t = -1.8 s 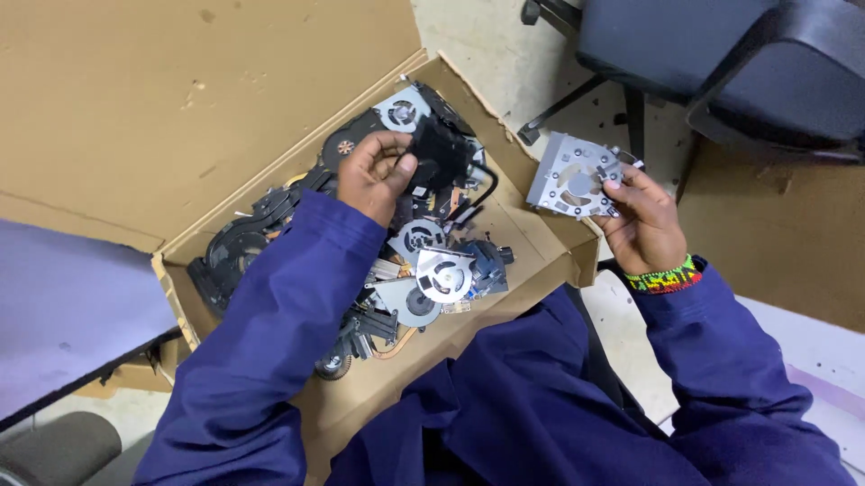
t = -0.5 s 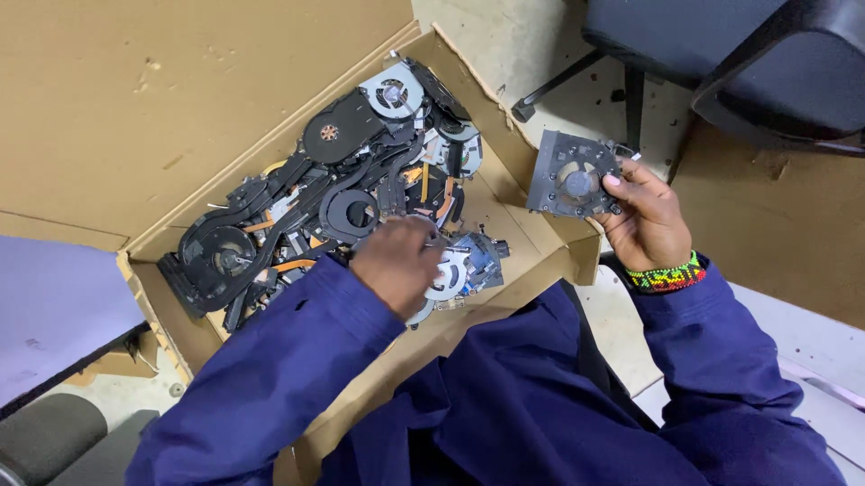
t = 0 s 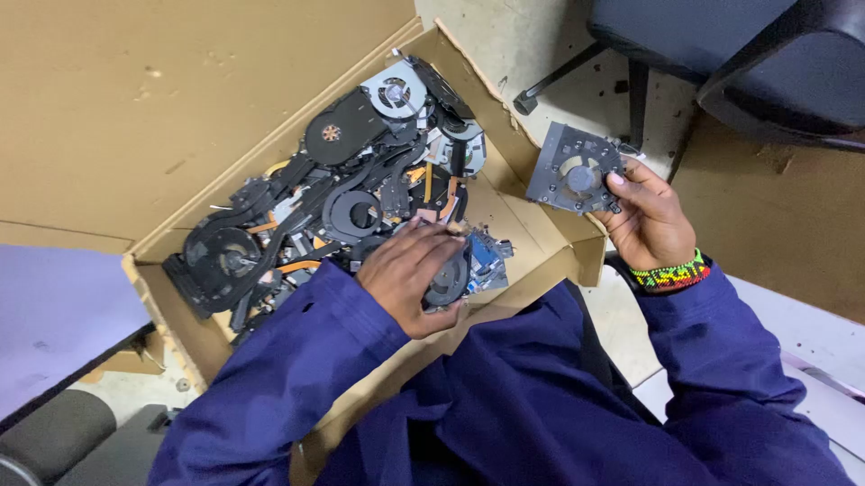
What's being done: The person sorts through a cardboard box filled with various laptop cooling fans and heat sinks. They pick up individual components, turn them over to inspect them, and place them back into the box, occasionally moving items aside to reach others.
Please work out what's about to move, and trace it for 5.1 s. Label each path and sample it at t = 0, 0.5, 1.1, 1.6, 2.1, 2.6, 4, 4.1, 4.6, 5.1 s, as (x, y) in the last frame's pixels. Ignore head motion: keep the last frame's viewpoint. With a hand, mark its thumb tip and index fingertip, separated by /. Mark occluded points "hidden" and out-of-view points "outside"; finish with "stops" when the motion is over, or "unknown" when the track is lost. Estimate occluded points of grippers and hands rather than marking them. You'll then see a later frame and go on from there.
square black laptop fan: (577, 171) (503, 217) outside outside (260, 378) (164, 429) (215, 407) (212, 409) (221, 399) (227, 392)
black fan with curved black heat pipe: (446, 274) (408, 296) (345, 332) stops
black fan with copper star hub: (338, 131) (338, 131) (338, 131) (338, 131) (338, 131) (338, 131) (324, 146) (332, 143) (345, 350) (345, 350)
left hand: (464, 308)/(464, 240) (423, 329)/(401, 206) outside outside (222, 408)/(251, 315) (121, 457)/(126, 387) (184, 397)/(216, 323) (184, 396)/(216, 321) (193, 388)/(225, 315) (200, 381)/(229, 309)
right hand: (612, 190)/(603, 169) (527, 194)/(512, 146) (467, 193)/(435, 166) (500, 169)/(474, 145) (402, 337)/(371, 287) (414, 294)/(380, 239) (349, 181)/(325, 136) (355, 166)/(333, 135) (375, 256)/(369, 227) (367, 194)/(346, 176)

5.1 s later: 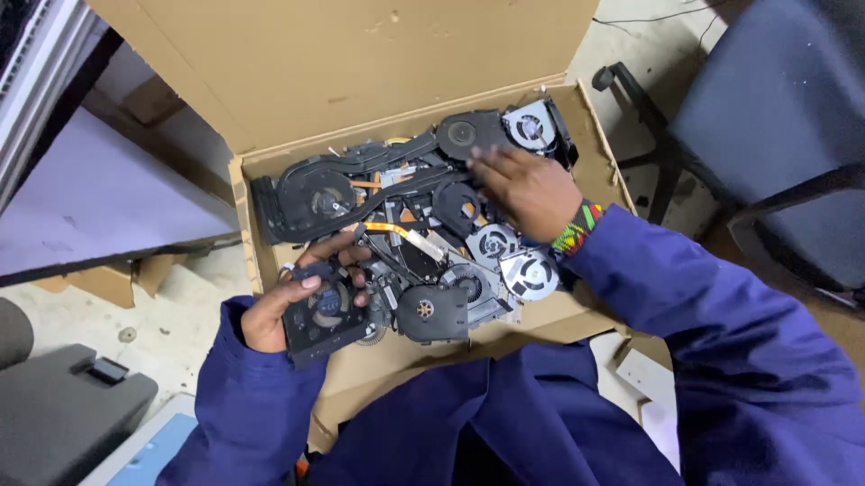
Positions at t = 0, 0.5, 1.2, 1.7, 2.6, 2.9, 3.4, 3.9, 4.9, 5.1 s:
square black laptop fan: (326, 311) (327, 311) (338, 312) (334, 311) (327, 310) (327, 315) (326, 314) (330, 329) (399, 385) (397, 396)
silver fan with spoked hub: (530, 126) (530, 126) (541, 146) (496, 314) (492, 324) stops
small dark blower fan: hidden hidden hidden (525, 138) (521, 165) (540, 185) (563, 183) (480, 226) hidden hidden
large black fan with long heat pipes: (318, 197) (318, 197) (318, 197) (318, 197) (318, 197) (318, 197) (318, 197) (318, 197) (293, 212) (292, 292)
left hand: (311, 289)/(351, 236) (315, 292)/(356, 238) (326, 290)/(363, 237) (324, 291)/(361, 237) (318, 286)/(353, 236) (319, 288)/(355, 237) (322, 291)/(353, 241) (342, 318)/(350, 269) (406, 427)/(439, 345) (402, 437)/(440, 359)
right hand: (487, 187)/(475, 165) (474, 260)/(469, 243) (557, 173)/(536, 121) (516, 335)/(498, 298) (521, 203)/(512, 157) (534, 226)/(527, 194) (559, 224)/(554, 170) (472, 266)/(463, 206) (383, 225)/(358, 216) (409, 294)/(395, 285)

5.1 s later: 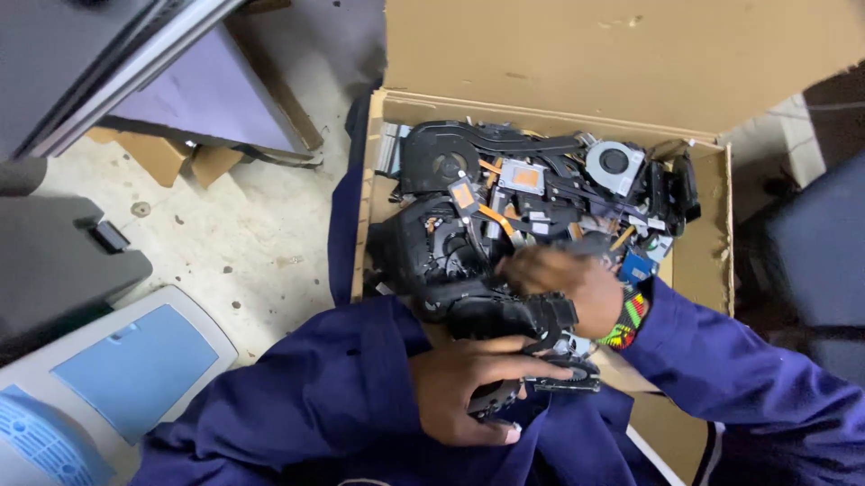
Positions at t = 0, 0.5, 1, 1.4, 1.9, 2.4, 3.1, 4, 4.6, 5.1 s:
square black laptop fan: (514, 392) (522, 407) (522, 406) (522, 408) (519, 412) (520, 411) (519, 427) (512, 425) (518, 426) (522, 425)
large black fan with long heat pipes: (426, 247) (453, 264) (453, 264) (453, 264) (453, 264) (453, 264) hidden hidden hidden hidden
large black fan with straight heat pipes: (439, 159) (440, 161) (438, 160) (431, 163) (433, 157) (489, 130) (486, 333) stops
small square black fan: (394, 247) (394, 247) (394, 247) (394, 247) (394, 247) (394, 247) (394, 247) (433, 280) hidden hidden
bent copper heat pipe: (496, 217) (496, 217) (496, 217) (496, 217) (496, 217) (496, 217) (496, 217) (496, 217) (496, 217) (448, 260)
left hand: (513, 435)/(570, 373) (517, 456)/(578, 401) (519, 453)/(580, 397) (518, 457)/(578, 400) (516, 458)/(577, 400) (518, 457)/(579, 400) (506, 480)/(575, 438) (498, 475)/(565, 431) stops
right hand: (520, 291)/(506, 276) (542, 166)/(538, 126) (579, 165)/(577, 127) (595, 178)/(595, 148) (597, 165)/(595, 141) (678, 199)/(702, 184) (641, 330)/(626, 312) (467, 316)/(430, 253) (520, 333)/(491, 265) (482, 280)/(467, 256)

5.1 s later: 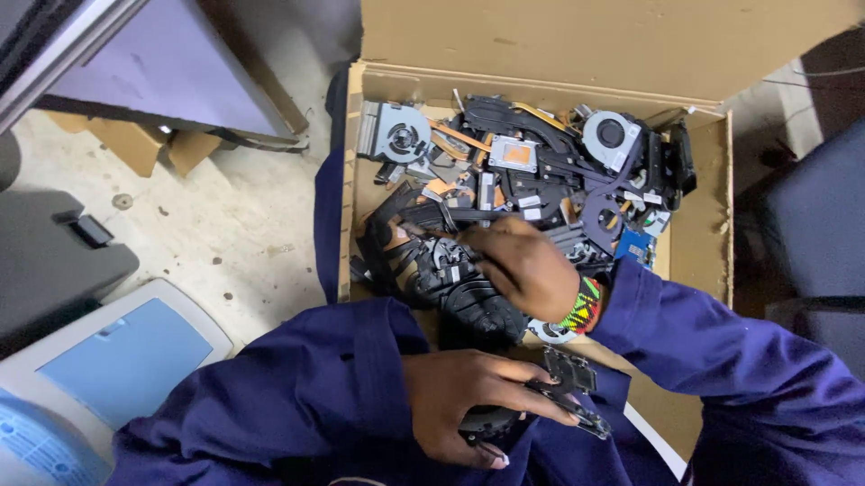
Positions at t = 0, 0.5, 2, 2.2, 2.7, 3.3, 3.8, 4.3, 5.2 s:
square black laptop fan: (520, 412) (526, 410) (529, 407) (530, 407) (535, 408) (538, 414) (535, 408) (536, 403) (545, 398)
bent copper heat pipe: (439, 243) (481, 256) stops
grey metal-faced fan: hidden hidden (461, 238) (461, 238) (459, 240) (475, 304) (464, 297) stops
left hand: (500, 464)/(569, 418) (504, 461)/(576, 416) (509, 460)/(577, 417) (509, 461)/(578, 418) (512, 467)/(582, 424) (517, 467)/(581, 430) (514, 460)/(579, 422) (515, 459)/(578, 421) (524, 452)/(585, 417)
right hand: (476, 263)/(459, 238) (534, 221)/(529, 191) (539, 360)/(505, 338) (513, 281)/(499, 261) (473, 227)/(463, 208) (505, 346)/(502, 340) (499, 280)/(488, 261) (535, 256)/(502, 241) (574, 226)/(584, 223)

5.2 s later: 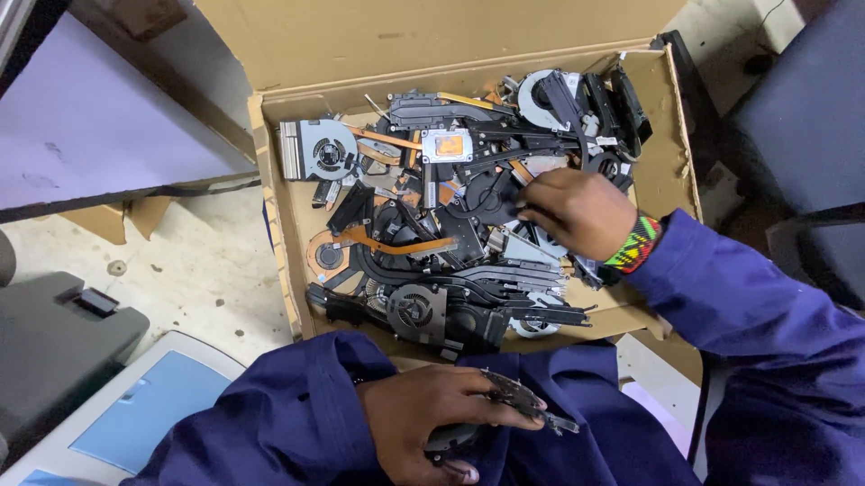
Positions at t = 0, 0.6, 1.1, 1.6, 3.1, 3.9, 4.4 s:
square black laptop fan: (493, 416) (499, 417) (520, 411) (527, 420) (510, 407) (511, 417) (499, 414)
silver fan with black hub: (547, 99) (547, 99) (547, 99) (547, 104) (481, 257) (464, 253) (464, 253)
copper heat pipe with black fins: hidden hidden hidden hidden hidden (635, 273) (626, 315)
left hand: (475, 479)/(537, 427) (479, 484)/(541, 429) (489, 483)/(549, 433) outside/(549, 442) (466, 483)/(544, 430) (487, 480)/(543, 431) (477, 473)/(538, 429)
right hand: (521, 214)/(532, 207) (530, 170)/(539, 91) (557, 225)/(522, 199) (538, 162)/(535, 94) (534, 278)/(508, 258) (649, 359)/(607, 336) (512, 219)/(484, 214)

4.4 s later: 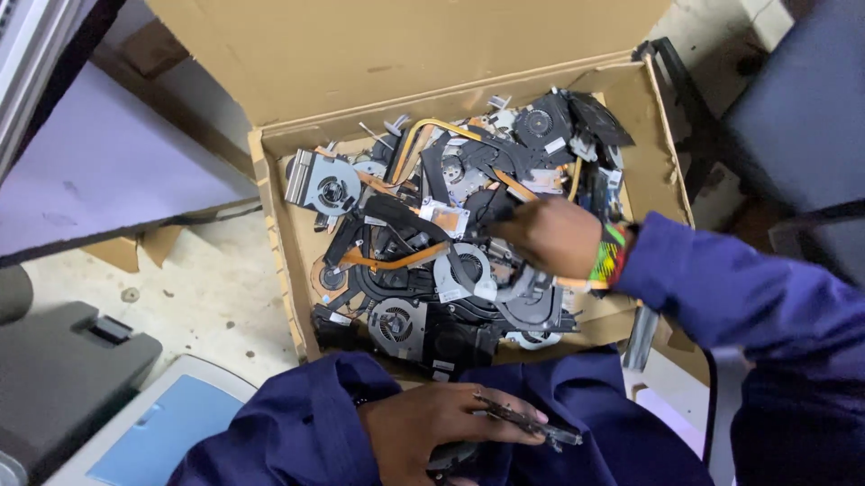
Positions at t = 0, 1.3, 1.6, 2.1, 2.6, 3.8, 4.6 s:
flat dark grey fan: hidden hidden hidden (532, 211) (575, 198) (430, 281) (434, 287)
right hand: (509, 234)/(482, 231) (500, 228)/(475, 204) (504, 224)/(481, 208) (543, 223)/(523, 210) (585, 199)/(577, 179) (440, 292)/(418, 243) (435, 221)/(409, 194)

